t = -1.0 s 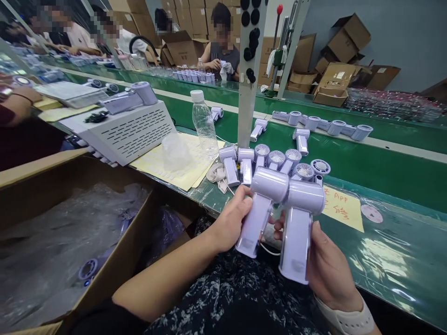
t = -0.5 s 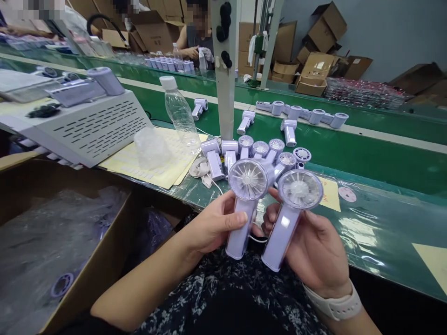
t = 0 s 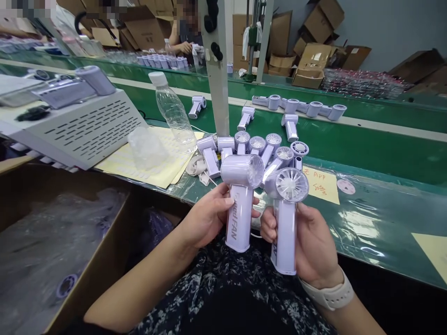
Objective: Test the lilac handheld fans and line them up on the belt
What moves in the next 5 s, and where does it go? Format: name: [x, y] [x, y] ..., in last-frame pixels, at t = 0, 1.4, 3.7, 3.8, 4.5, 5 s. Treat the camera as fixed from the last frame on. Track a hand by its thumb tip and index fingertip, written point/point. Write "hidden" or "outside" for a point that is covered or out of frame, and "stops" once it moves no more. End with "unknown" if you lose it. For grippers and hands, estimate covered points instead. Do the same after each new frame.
lilac handheld fan: [246, 116] [246, 116] [278, 119] [285, 112] [245, 172] [206, 167]
lilac handheld fan: [291, 125] [291, 125] [294, 116] [303, 108] [271, 172] [228, 157]
white charging cable: [255, 236] [255, 236] [255, 236] [255, 236] [265, 235] [254, 251]

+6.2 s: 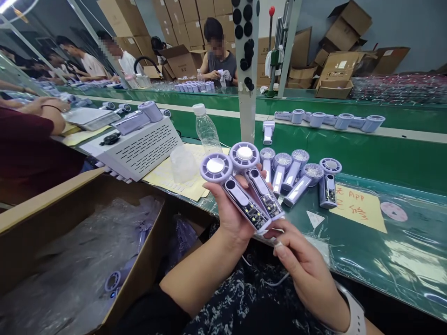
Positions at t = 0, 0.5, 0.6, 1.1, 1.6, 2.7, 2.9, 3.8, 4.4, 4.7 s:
lilac handheld fan: [231, 188] [243, 198] [238, 196] [253, 183] [270, 200] [269, 207] [271, 203] [269, 200] [289, 219] [277, 214]
lilac handheld fan: [254, 177] [265, 183] [261, 180] [327, 194] [323, 208] [316, 219] [322, 214] [317, 215] [331, 234] [323, 232]
white charging cable: [278, 282] [277, 279] [282, 283] [292, 267] stops
left hand: [208, 178]/[248, 195] [216, 198]/[260, 200] [217, 191]/[255, 187] [254, 194]/[261, 186] [285, 226]/[279, 207] [281, 221]/[275, 209] [283, 223]/[278, 209] [282, 214]/[271, 200] [285, 219]/[279, 204] [293, 226]/[287, 211]
right hand: [276, 241]/[274, 260] [284, 228]/[280, 248] [294, 221]/[290, 238] [320, 218]/[318, 202] [317, 225]/[309, 212] [315, 221]/[303, 225] [323, 224]/[310, 224] [318, 223]/[306, 218] [342, 230]/[324, 224] [331, 221]/[316, 228]

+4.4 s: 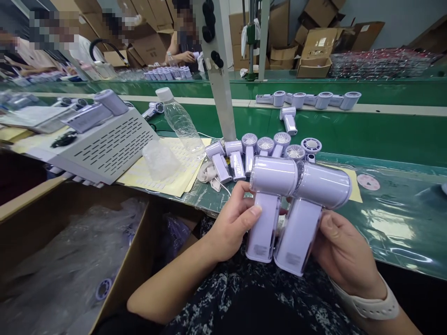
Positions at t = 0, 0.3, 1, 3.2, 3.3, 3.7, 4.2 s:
lilac handheld fan: [269, 203] [257, 200] [275, 204] [441, 188] outside hidden hidden
lilac handheld fan: [309, 212] [302, 211] [314, 213] outside outside hidden hidden
lilac handheld fan: [294, 154] [294, 154] [294, 154] [294, 154] [294, 154] [294, 157] [260, 178]
lilac handheld fan: [288, 119] [288, 119] [288, 119] [288, 119] [288, 119] [360, 99] [278, 138]
left hand: [263, 204]/[259, 189] [272, 210]/[269, 195] [272, 213]/[268, 197] [284, 179]/[279, 161] [283, 180]/[280, 163] [268, 179]/[269, 168] [249, 173]/[261, 170]
right hand: [318, 207]/[302, 204] [310, 199]/[296, 208] [321, 199]/[309, 180] [429, 187]/outside outside [315, 138]/[319, 133] [296, 165]/[284, 167]

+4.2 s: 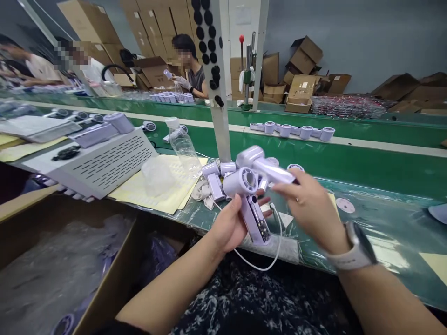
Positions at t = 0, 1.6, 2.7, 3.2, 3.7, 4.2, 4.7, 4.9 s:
lilac handheld fan: [248, 200] [182, 209] [217, 208] [234, 213] [233, 215] [234, 220] [237, 212] [235, 213]
lilac handheld fan: [264, 167] [230, 187] [278, 208] [288, 215] [285, 216] [282, 224] [280, 217] [281, 218]
white charging cable: [267, 268] [240, 288] [261, 260] stops
left hand: [241, 195]/[252, 192] [168, 198]/[213, 210] [219, 211]/[224, 204] [248, 237]/[248, 211] [247, 246]/[247, 218] [246, 232]/[248, 219] [247, 227]/[246, 212] [246, 227]/[244, 214]
right hand: [282, 188]/[272, 189] [240, 238]/[240, 259] [258, 229]/[261, 215] [278, 233]/[271, 220] [279, 240]/[266, 224] [276, 233]/[267, 224] [280, 227]/[267, 222] [277, 229]/[267, 225]

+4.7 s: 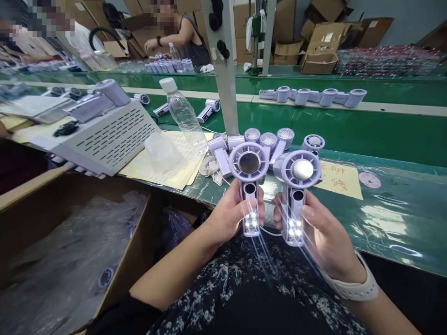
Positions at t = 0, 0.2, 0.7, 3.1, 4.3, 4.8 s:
lilac handheld fan: [249, 184] [248, 185] [257, 192] [211, 185] hidden hidden
lilac handheld fan: [296, 191] [297, 193] [302, 198] hidden hidden hidden
lilac handheld fan: [252, 137] [252, 137] [252, 137] [252, 137] [256, 146] [221, 175]
lilac handheld fan: [268, 143] [268, 143] [268, 143] [268, 143] hidden [240, 160]
lilac handheld fan: [313, 144] [313, 144] [313, 144] [313, 144] [305, 153] [278, 148]
left hand: [261, 201]/[257, 185] [260, 201]/[256, 188] [247, 183]/[252, 183] [198, 161]/[193, 133] [259, 162]/[255, 149] [194, 166]/[231, 175]
right hand: [299, 201]/[282, 196] [295, 203]/[282, 199] [314, 189]/[291, 193] unknown

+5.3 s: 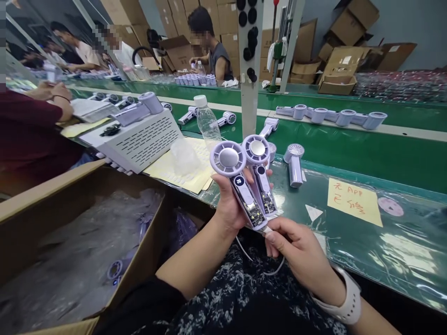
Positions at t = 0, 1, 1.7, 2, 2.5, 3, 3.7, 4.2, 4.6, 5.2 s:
lilac handheld fan: [236, 181] [225, 186] [283, 208] [255, 183] [265, 192] [268, 195] [264, 194] [258, 199] [264, 194] [286, 208]
lilac handheld fan: [260, 172] [249, 174] [296, 172] [321, 199] [319, 202] [312, 204] [312, 210] [307, 204] [316, 207] [328, 225]
white charging cable: [272, 273] [264, 270] [290, 250] stops
left hand: [216, 169]/[251, 186] [200, 174]/[240, 191] [269, 217]/[271, 194] [262, 191]/[266, 179] [283, 217]/[278, 192] [283, 218]/[276, 196] [277, 206]/[275, 194] [270, 211]/[267, 201] [277, 207]/[273, 196] [277, 206]/[273, 200]
right hand: [262, 230]/[267, 247] [263, 222]/[264, 241] [303, 206]/[294, 188] [321, 208]/[307, 201] [315, 213]/[301, 212] [309, 218]/[297, 211] [307, 217]/[298, 213] [304, 210]/[292, 210] [314, 213]/[302, 213] [342, 219]/[316, 216]

